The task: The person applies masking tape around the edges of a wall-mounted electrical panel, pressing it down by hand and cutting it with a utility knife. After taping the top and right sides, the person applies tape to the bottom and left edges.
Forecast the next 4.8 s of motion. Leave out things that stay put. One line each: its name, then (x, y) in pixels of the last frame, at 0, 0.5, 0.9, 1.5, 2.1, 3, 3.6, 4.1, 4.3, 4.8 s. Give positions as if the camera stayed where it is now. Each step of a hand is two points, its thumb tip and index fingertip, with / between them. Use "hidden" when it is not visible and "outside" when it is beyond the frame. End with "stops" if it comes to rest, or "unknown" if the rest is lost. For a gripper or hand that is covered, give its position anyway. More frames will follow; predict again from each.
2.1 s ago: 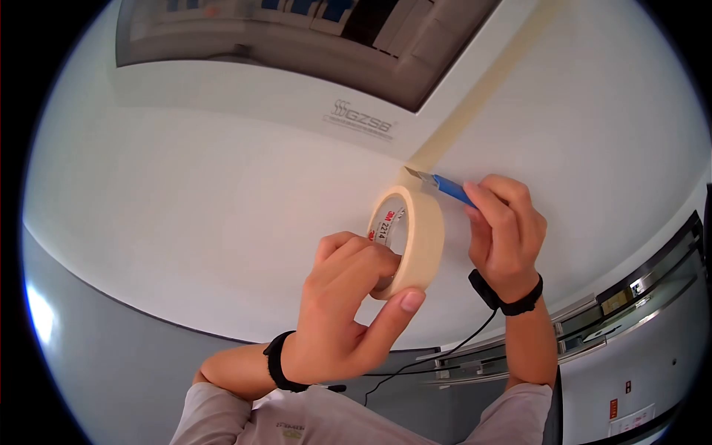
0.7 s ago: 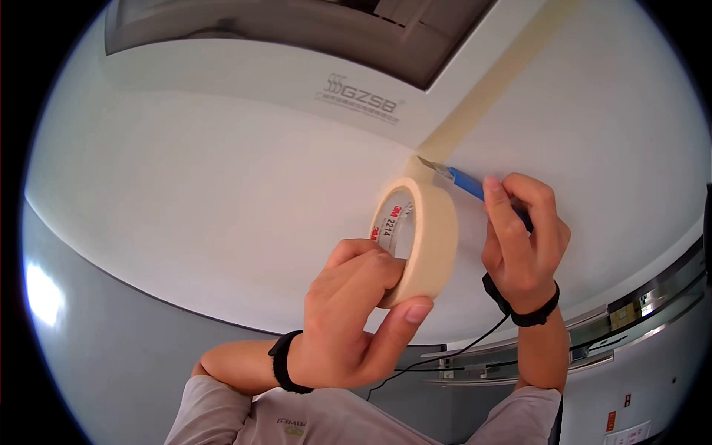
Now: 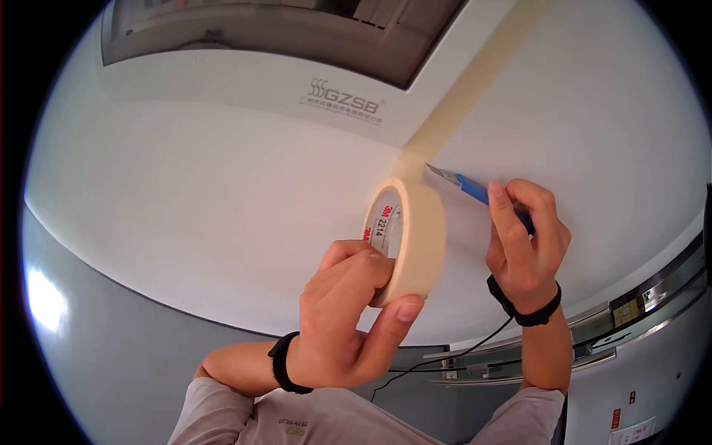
roll of beige masking tape: (405, 239) (397, 234) (392, 234) (394, 237) (394, 234) (398, 235) (400, 237) (250, 323) (237, 356) (256, 401)
blue utility knife: (474, 190) (470, 185) (468, 184) (448, 176) (444, 174) (462, 182) (494, 209) (414, 313) (377, 346) (333, 369)
left hand: (401, 291)/(407, 275) (391, 288)/(400, 276) (391, 285)/(398, 275) (395, 286)/(398, 273) (393, 287)/(397, 277) (391, 288)/(397, 277) (394, 288)/(394, 275) (254, 344)/(251, 346) (243, 365)/(239, 370) (266, 409)/(260, 414)
right hand: (492, 195)/(491, 182) (496, 193)/(487, 175) (496, 193)/(488, 176) (483, 190)/(474, 167) (475, 185)/(470, 164) (484, 191)/(485, 182) (505, 210)/(514, 197) (416, 320)/(417, 317) (384, 350)/(385, 350) (344, 374)/(336, 365)

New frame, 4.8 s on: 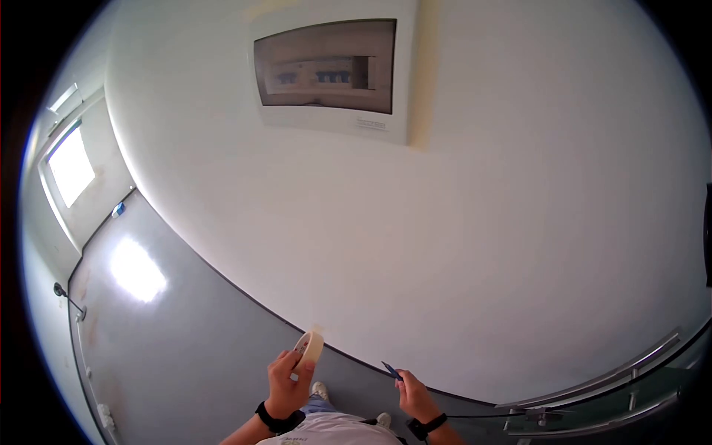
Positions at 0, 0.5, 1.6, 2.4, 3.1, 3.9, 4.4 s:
roll of beige masking tape: (308, 352) (252, 325) (228, 304) (253, 329) (304, 345) (296, 335) (254, 262)
blue utility knife: (393, 372) (394, 275) (318, 261) (295, 336) (331, 348) (325, 330) (312, 308)
left hand: (312, 360)/(306, 365) (253, 332)/(250, 337) (227, 308)/(230, 309) (249, 349)/(249, 339) (287, 342)/(291, 329) (286, 308)/(288, 304) (249, 238)/(247, 235)
right hand: (401, 379)/(397, 369) (401, 280)/(404, 277) (321, 264)/(323, 256) (277, 337)/(283, 332) (315, 347)/(316, 352) (309, 331)/(311, 333) (297, 308)/(297, 307)

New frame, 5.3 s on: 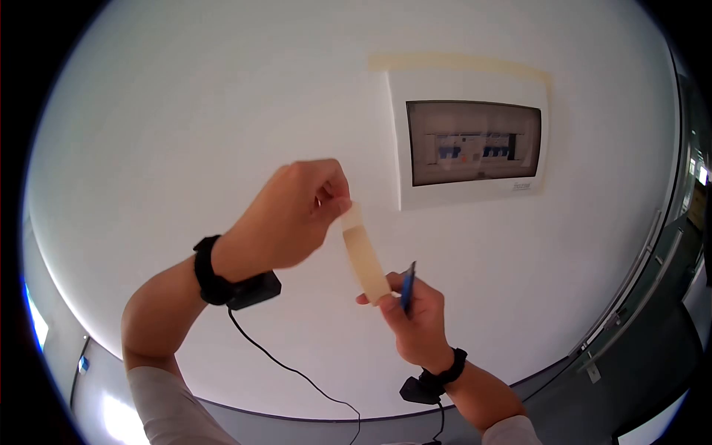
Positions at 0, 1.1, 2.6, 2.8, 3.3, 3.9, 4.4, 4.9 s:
roll of beige masking tape: (366, 265) (399, 220) stops
blue utility knife: (407, 288) (438, 261) (434, 266) (431, 266) stops
left hand: (339, 196)/(333, 200) (362, 56)/(348, 53) (367, 51)/(348, 46) (368, 49)/(349, 45) (367, 51)/(349, 47) (369, 56)/(329, 25) (366, 57)/(353, 12) (369, 61)/(377, 40)
right hand: (377, 298)/(363, 290) (408, 254)/(400, 243) (404, 252)/(403, 245) (401, 252)/(400, 244) (407, 250)/(403, 248) (404, 248)/(400, 249) (406, 248)/(403, 244) (403, 250)/(399, 242)

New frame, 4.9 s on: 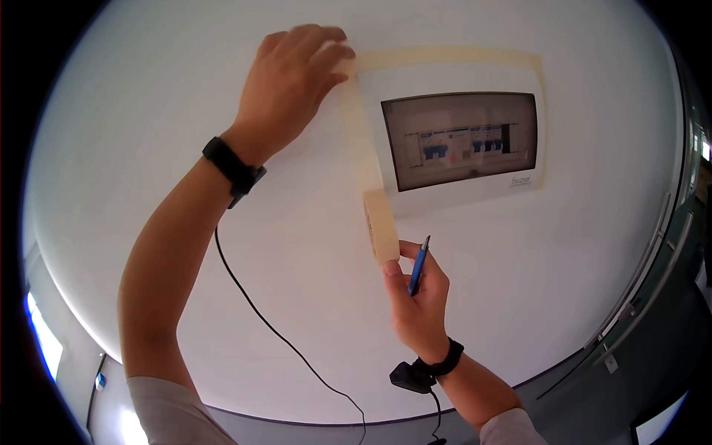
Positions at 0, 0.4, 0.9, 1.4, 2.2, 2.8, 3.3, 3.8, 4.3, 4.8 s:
roll of beige masking tape: (380, 228) (381, 228) (389, 245) (402, 264) (400, 253) (397, 248) stops
blue utility knife: (418, 268) (420, 272) (417, 281) (428, 302) (432, 276) (430, 266) stops
left hand: (337, 68)/(340, 45) (318, 109)/(353, 66) (324, 117)/(352, 70) (347, 131)/(362, 76) (347, 134)/(361, 76) unknown
right hand: (388, 260)/(386, 251) (390, 259)/(387, 252) (394, 274)/(388, 263) (403, 294)/(405, 280) (407, 268)/(405, 267) (401, 258)/(401, 261) (395, 258)/(398, 266) stops

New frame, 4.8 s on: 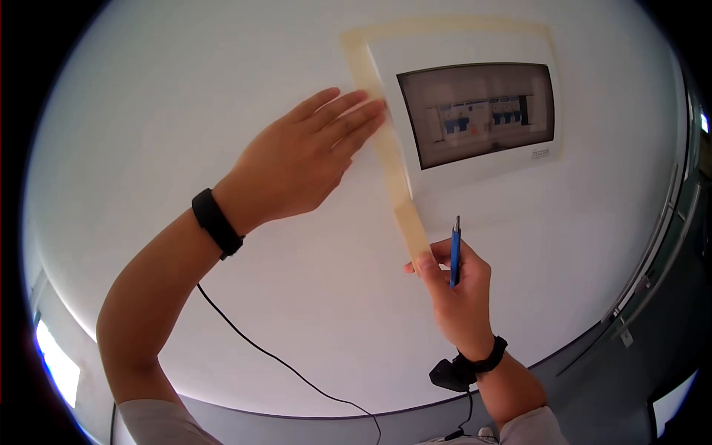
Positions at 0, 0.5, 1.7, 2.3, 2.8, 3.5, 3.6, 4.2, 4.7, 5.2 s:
roll of beige masking tape: (413, 234) (407, 241) (411, 240) (406, 244) (406, 244) (406, 244) (406, 244) (426, 241) (418, 243) (416, 251)
blue utility knife: (455, 254) (451, 259) (457, 262) (497, 354) (507, 367) (480, 338) (482, 310) (479, 277) (456, 271) (449, 286)
left hand: (336, 153)/(381, 106) (324, 97)/(351, 44) (362, 222)/(397, 175) (359, 245)/(395, 191) (368, 251)/(403, 185) (357, 254)/(397, 182) (358, 255)/(399, 182) (358, 260)/(408, 185) (356, 260)/(404, 185) (360, 255)/(406, 180)
right hand: (420, 251)/(421, 256) (415, 254)/(417, 265) (418, 261)/(418, 258) (490, 354)/(498, 361) (504, 368)/(510, 368) (460, 347)/(458, 335) (453, 326)/(446, 299) (446, 294)/(435, 253) (430, 292)/(414, 251) (412, 290)/(416, 275)

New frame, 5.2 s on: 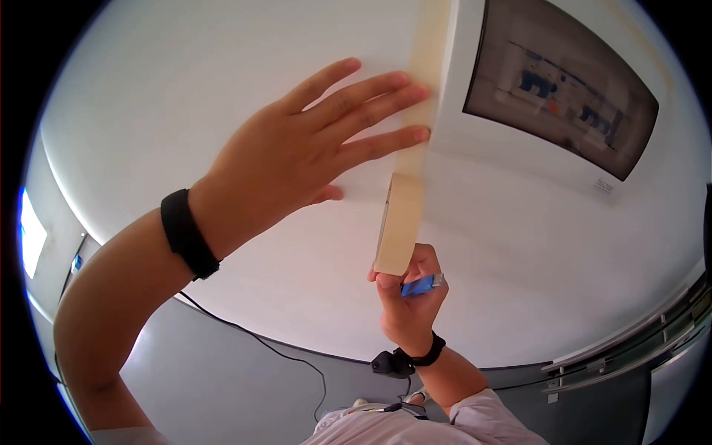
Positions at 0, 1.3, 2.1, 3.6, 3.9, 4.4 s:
blue utility knife: (421, 286) (430, 358) (473, 365) (507, 322) (519, 278) (473, 190)
left hand: (327, 199)/(424, 129) (333, 190)/(412, 110) (308, 279)/(305, 263) (401, 275)/(377, 234) (394, 259)/(386, 235) (397, 257)/(410, 247)
right hand: (373, 271)/(388, 252) (418, 362)/(423, 356) (475, 369)/(471, 369) (514, 334)/(508, 316) (533, 294)/(524, 272) (496, 208)/(494, 184)

